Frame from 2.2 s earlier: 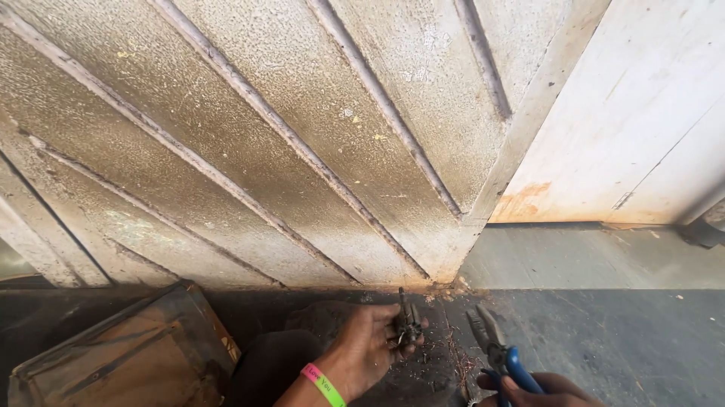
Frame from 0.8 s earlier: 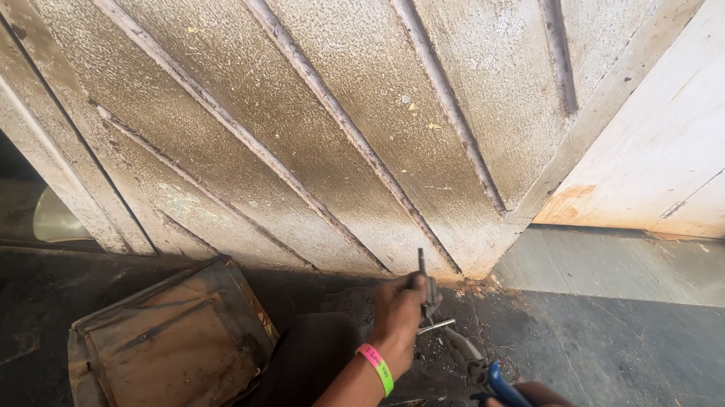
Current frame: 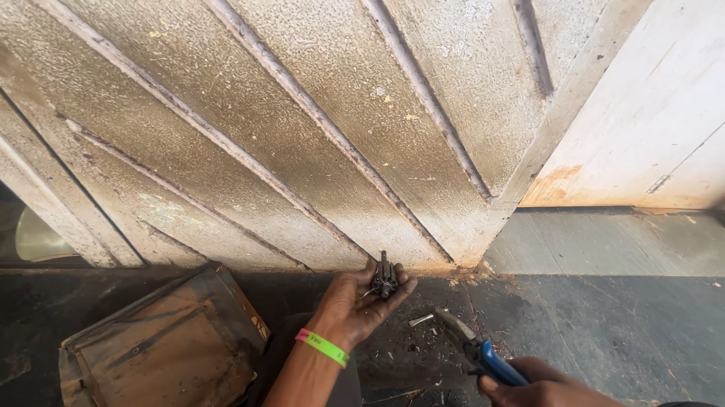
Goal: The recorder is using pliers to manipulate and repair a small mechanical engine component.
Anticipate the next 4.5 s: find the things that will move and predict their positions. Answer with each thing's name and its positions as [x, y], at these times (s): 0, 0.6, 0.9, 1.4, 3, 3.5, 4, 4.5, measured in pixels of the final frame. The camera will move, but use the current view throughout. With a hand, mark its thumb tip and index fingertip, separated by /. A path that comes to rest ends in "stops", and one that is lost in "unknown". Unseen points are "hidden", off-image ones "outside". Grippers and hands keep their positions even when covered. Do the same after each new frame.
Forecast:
blue-handled pliers: [476, 350] [508, 263] [488, 255] [460, 317] [474, 314] [458, 365] [457, 347] [457, 336]
small slotted motor rotor with shaft: [385, 278] [395, 326] [373, 298] [337, 263] [407, 308] [393, 290] [409, 281] [377, 250]
thin copper wire strand: hidden [418, 290] [415, 259] hidden hidden [419, 246] [447, 238] hidden
left hand: [373, 270]/[383, 269] [399, 305]/[411, 313] [382, 288]/[386, 286] [337, 258]/[332, 249] [395, 286]/[404, 281] [400, 283]/[391, 270] [421, 293]/[409, 264] [396, 248]/[397, 249]
right hand: [489, 373]/[494, 388] [526, 273]/[541, 288] [516, 264]/[523, 269] [493, 334]/[501, 326] [487, 337]/[491, 328] [491, 400]/[468, 388] [476, 368]/[462, 388] [456, 373]/[469, 377]

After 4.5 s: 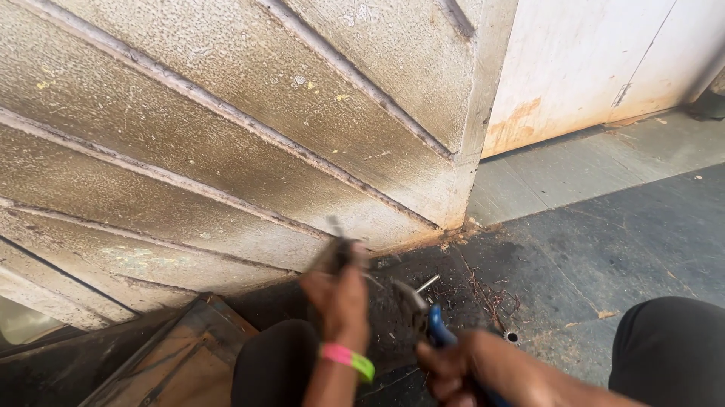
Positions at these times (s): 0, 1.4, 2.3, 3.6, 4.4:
blue-handled pliers: [428, 321] [453, 290] [407, 306] [435, 257] [452, 237]
small slotted motor rotor with shaft: [342, 253] [372, 290] [359, 274] [349, 308] [385, 319]
left hand: [360, 247]/[362, 247] [359, 276]/[376, 273] [362, 266]/[357, 255] [346, 279]/[354, 282] [390, 333]/[373, 319]
right hand: [433, 359]/[446, 359] [465, 313]/[479, 320] [413, 339]/[432, 342] [457, 261]/[462, 264] [470, 223]/[465, 197]

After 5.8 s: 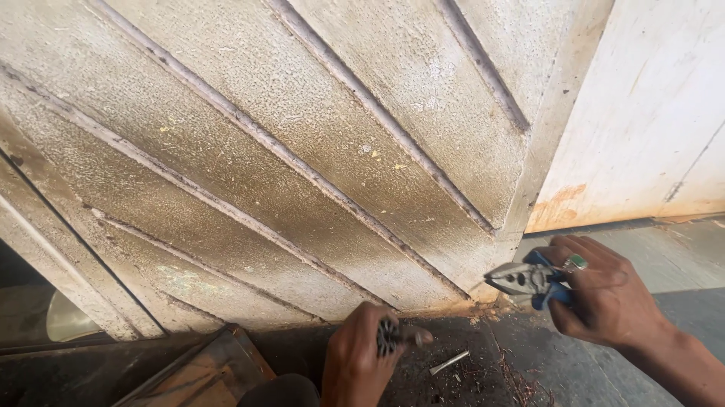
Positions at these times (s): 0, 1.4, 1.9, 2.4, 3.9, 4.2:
blue-handled pliers: [537, 279] hidden hidden hidden [567, 230] [608, 211]
small slotted motor rotor with shaft: [387, 335] [357, 322] [331, 314] [348, 308] hidden [500, 260]
thin copper wire strand: hidden hidden hidden hidden [583, 204] [644, 172]
left hand: [410, 331]/[393, 320] [308, 274]/[353, 305] [324, 270]/[346, 285] [348, 265]/[388, 278] [448, 355]/[445, 325] [480, 341]/[423, 303]

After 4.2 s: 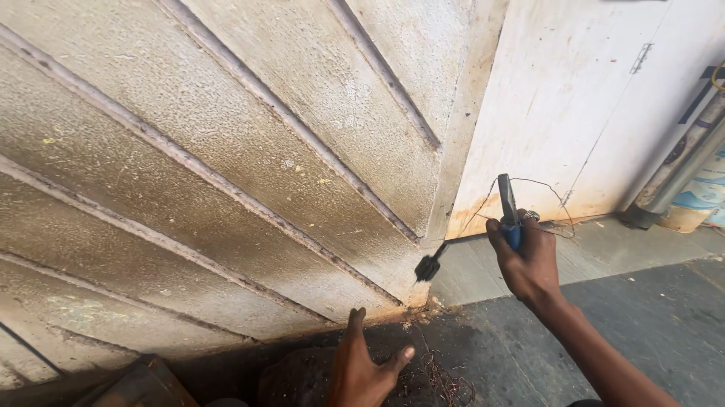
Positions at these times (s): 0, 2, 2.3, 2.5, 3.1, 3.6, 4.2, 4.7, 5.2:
blue-handled pliers: [511, 218] [490, 349] [456, 297] [455, 321] [473, 291] [445, 306] [396, 352] [390, 356] [381, 363]
small slotted motor rotor with shaft: [427, 268] [287, 313] [275, 315] [267, 319] [329, 306] [353, 301] [343, 294] [344, 304] [336, 310]
thin copper wire strand: [538, 183] [415, 305] [409, 281] [470, 273] hidden hidden hidden hidden hidden
left hand: [412, 348]/[360, 316] [272, 307]/[284, 299] [260, 312]/[285, 304] [255, 316]/[271, 307] [322, 295]/[335, 301] [339, 294]/[367, 301] [326, 293]/[341, 290] [323, 293]/[358, 289] [329, 287]/[348, 303]
right hand: [489, 225]/[500, 241] [485, 366]/[496, 368] [456, 323]/[473, 330] [455, 336]/[462, 344] [468, 303]/[467, 320] [446, 311]/[442, 332] [403, 365]/[396, 381] [387, 380]/[394, 383] [384, 392]/[393, 401]

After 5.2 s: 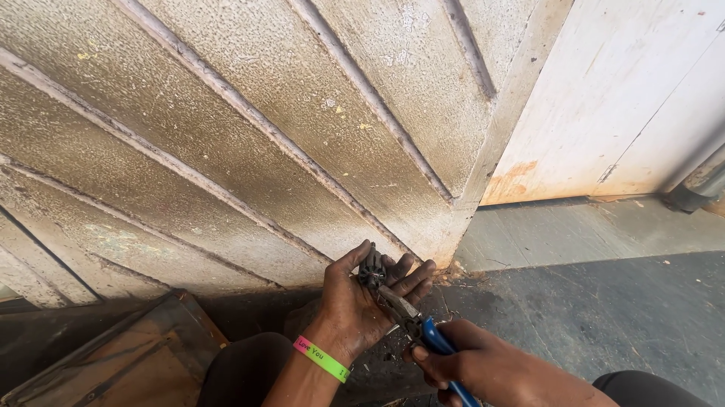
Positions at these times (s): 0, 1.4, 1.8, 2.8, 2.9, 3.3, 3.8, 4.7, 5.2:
blue-handled pliers: [417, 327] [440, 325] [440, 319] [450, 334] [454, 328] [459, 319] [465, 343] [462, 334] [464, 331]
small slotted motor rotor with shaft: [372, 269] [378, 250] [382, 253] [398, 276] [405, 279] [398, 284] [387, 277] [403, 283] [403, 280]
left hand: [364, 245]/[385, 263] [352, 230]/[390, 241] [352, 233]/[393, 241] [426, 286]/[418, 266] [434, 296]/[427, 265] [431, 298]/[426, 273] [405, 291]/[415, 259] [379, 299]/[419, 261] [381, 299]/[416, 263]
right hand: [421, 355]/[427, 365] [444, 351]/[456, 357] [442, 343]/[452, 351] [438, 345]/[437, 354] [441, 345]/[443, 349] [462, 337]/[456, 341] [462, 352]/[465, 344] [461, 361]/[464, 319] [467, 363]/[472, 319]

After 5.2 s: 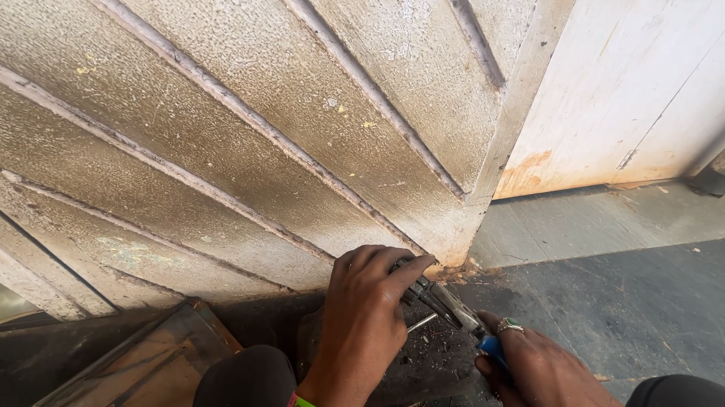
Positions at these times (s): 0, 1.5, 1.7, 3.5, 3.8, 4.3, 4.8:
blue-handled pliers: [477, 330] [479, 330] [482, 333] [512, 380] [508, 379] [499, 373] [496, 362]
small slotted motor rotor with shaft: [410, 280] [424, 301] [428, 299] [437, 302] [433, 301] [430, 298] [422, 293]
left hand: [388, 300]/[423, 262] [403, 311]/[436, 279] [406, 312]/[437, 279] [422, 325]/[452, 274] [422, 326]/[454, 277] [419, 322]/[444, 272] [413, 313]/[435, 269]
right hand: [481, 363]/[485, 317] [488, 364]/[498, 357] [482, 363]/[491, 347] [685, 396]/[660, 384] [534, 397]/[527, 383] [533, 387]/[499, 391] [522, 370]/[477, 404]

